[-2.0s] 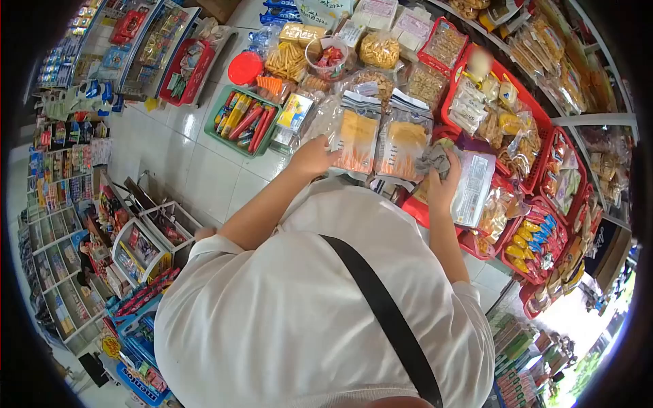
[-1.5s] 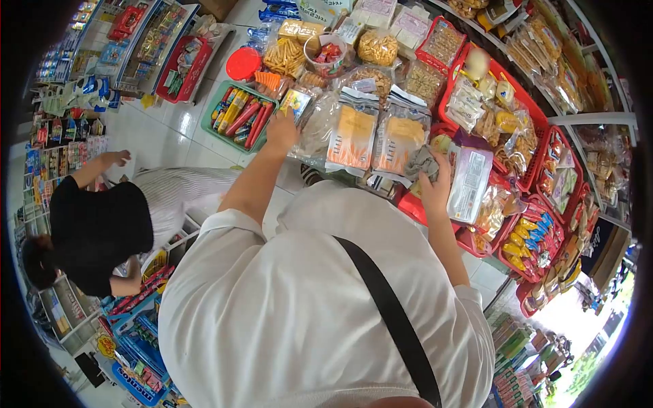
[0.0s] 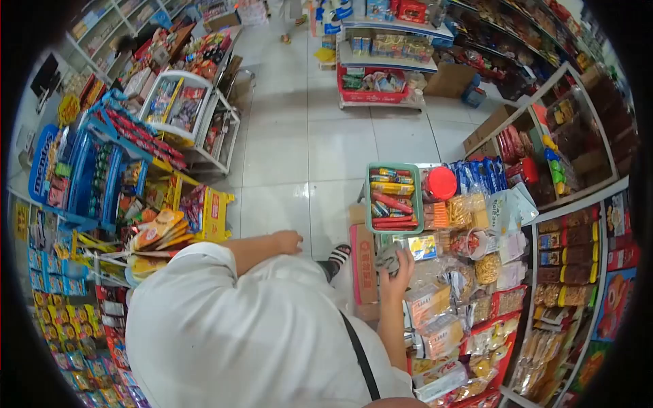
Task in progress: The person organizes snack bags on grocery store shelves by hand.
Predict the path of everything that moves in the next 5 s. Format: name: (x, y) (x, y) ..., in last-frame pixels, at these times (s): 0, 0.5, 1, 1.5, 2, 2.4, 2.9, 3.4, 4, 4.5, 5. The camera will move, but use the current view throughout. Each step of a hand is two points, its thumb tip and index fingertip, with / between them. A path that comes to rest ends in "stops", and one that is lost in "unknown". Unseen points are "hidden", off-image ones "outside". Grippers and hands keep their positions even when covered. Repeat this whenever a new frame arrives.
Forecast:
gray cleaning cloth: (388, 260) (369, 243) (402, 200) (411, 208) (415, 177) (424, 162) (448, 128) (437, 134) (423, 104) (423, 118) (417, 131)
red sausage stick: hidden hidden hidden hidden (427, 179) (416, 151) (435, 117) (422, 112) (433, 101) (427, 96) (425, 106)
left hand: (300, 252)/(300, 242) (305, 196)/(309, 190) (294, 133)/(296, 130) (350, 126)/(353, 126) (401, 162)/(413, 172) (408, 138)/(416, 153) (422, 104)/(436, 116) (405, 94)/(419, 92) (421, 103)/(414, 107) (425, 92)/(426, 99) (432, 86)/(435, 93)
right hand: (387, 268)/(399, 251) (366, 248)/(382, 239) (401, 196)/(412, 209) (407, 199)/(422, 214) (414, 167)/(424, 188) (438, 164)/(443, 176) (462, 122)/(477, 142) (453, 130)/(450, 131) (428, 94)/(444, 104) (416, 112)/(424, 116) (405, 124)/(422, 130)

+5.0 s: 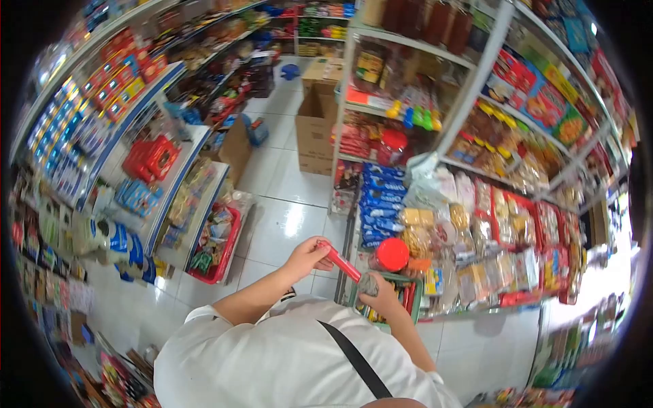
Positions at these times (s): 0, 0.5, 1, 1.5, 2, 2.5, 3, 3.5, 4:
gray cleaning cloth: (368, 285) (373, 293) (369, 296) (394, 286) (300, 267) (261, 219) (275, 143) (277, 104) (278, 81)
red sausage stick: (344, 265) (361, 279) (360, 290) (391, 274) hidden hidden hidden hidden hidden
left hand: (328, 249)/(332, 246) (356, 277)/(360, 270) (360, 296)/(365, 288) (342, 278)/(348, 266) (255, 245)/(258, 240) (210, 219)/(211, 217) (227, 89)/(233, 86) (249, 42)/(245, 44) (254, 39)/(254, 41)
right hand: (359, 296)/(365, 276) (367, 303)/(373, 280) (360, 308)/(365, 288) (388, 292)/(398, 280) (299, 275)/(300, 259) (262, 225)/(259, 213) (277, 146)/(275, 140) (273, 112)/(275, 110) (275, 82)/(277, 81)

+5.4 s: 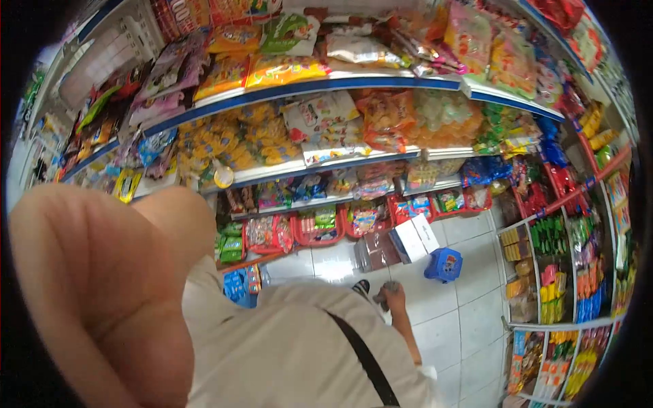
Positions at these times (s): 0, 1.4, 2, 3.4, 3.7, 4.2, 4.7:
gray cleaning cloth: (386, 295) (405, 143) (427, 263) (490, 300) (468, 313) (456, 334) hidden
green, white and orange snack bag: (291, 35) (317, 85) (422, 240) (442, 289) (450, 289) (462, 300) (445, 282)
right hand: (383, 289)/(390, 285) (411, 146)/(421, 138) (416, 264)/(434, 244) (486, 299)/(503, 292) (484, 305)/(481, 297) (466, 322)/(474, 303) (431, 306)/(447, 292)

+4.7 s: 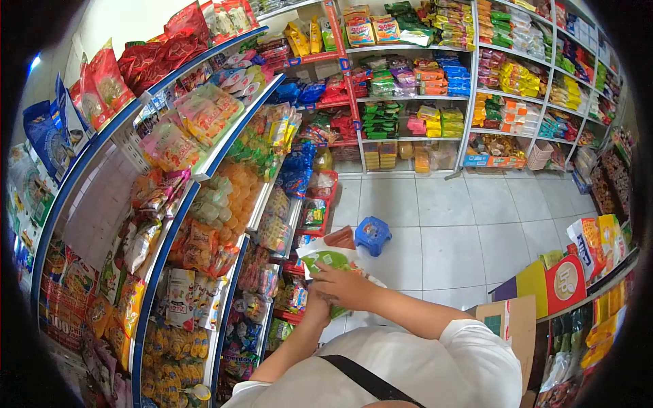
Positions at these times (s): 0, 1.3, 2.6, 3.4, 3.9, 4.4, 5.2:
gray cleaning cloth: hidden (341, 255) (392, 289) (380, 298) (352, 296) (292, 276) (332, 271)
green, white and orange snack bag: (333, 267) (318, 284) (114, 229) (122, 221) stops
yellow Mogu mango jelly bag: (142, 245) (142, 245) (142, 245) (145, 240) (141, 227) (291, 257) (304, 270)
left hand: (329, 284)/(326, 272) (315, 292)/(313, 282) (102, 242)/(109, 235) (141, 255)/(133, 243) (135, 255)/(146, 241) (275, 273)/(293, 266) (288, 283)/(305, 277)
right hand: (329, 296)/(316, 280) (331, 280)/(321, 267) (387, 284)/(382, 278) (376, 296)/(375, 291) (351, 279)/(351, 276) (299, 281)/(287, 263) (335, 280)/(325, 266)

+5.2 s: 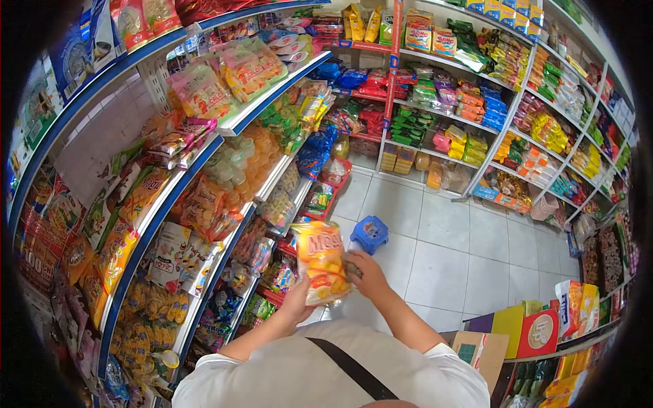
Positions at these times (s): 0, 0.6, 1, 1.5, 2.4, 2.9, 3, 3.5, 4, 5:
gray cleaning cloth: (352, 268) (332, 288) (337, 257) (357, 243) (372, 262) (328, 280) (327, 279) (327, 274) (309, 289) (380, 290)
yellow Mogu mango jelly bag: (322, 261) (294, 254) (331, 261) (329, 261) (337, 259) (314, 274) (313, 272) (304, 274) (310, 273) (142, 189)
left hand: (305, 272)/(321, 268) (281, 266)/(300, 260) (313, 272)/(327, 270) (310, 270)/(325, 270) (318, 274)/(306, 252) (306, 273)/(335, 271) (302, 271)/(329, 268) (300, 271)/(328, 272) (299, 266)/(324, 266) (128, 203)/(124, 185)
right hand: (352, 278)/(347, 261) (333, 291)/(326, 277) (332, 270)/(333, 250) (345, 256)/(354, 236) (356, 265)/(357, 251) (321, 276)/(322, 251) (320, 276)/(321, 252) (328, 262)/(323, 246) (310, 293)/(306, 270) (378, 279)/(374, 277)

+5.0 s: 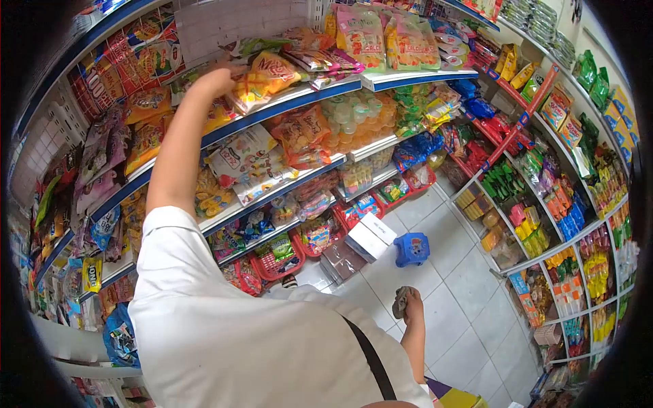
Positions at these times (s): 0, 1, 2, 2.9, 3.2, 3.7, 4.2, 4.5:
gray cleaning cloth: (402, 302) (394, 310) (395, 268) (430, 269) (414, 263) (403, 263) (425, 275) (422, 270)
yellow Mogu mango jelly bag: (264, 81) (268, 75) (281, 77) stops
yellow candy bag with red edges: (216, 115) (216, 115) (252, 132) (401, 260) (395, 257) (390, 256) (389, 258) (398, 262)
left hand: (244, 83)/(248, 66) (267, 96)/(251, 75) (220, 159)/(250, 136) (397, 263)/(405, 264) (391, 254)/(404, 259) (383, 253)/(397, 255) (377, 246)/(383, 242) (385, 265)/(389, 242)
right hand: (408, 292)/(406, 288) (400, 298)/(399, 295) (400, 263)/(406, 253) (427, 268)/(438, 253) (414, 266)/(423, 248) (406, 268)/(413, 249) (420, 269)/(419, 258) (413, 267)/(420, 256)

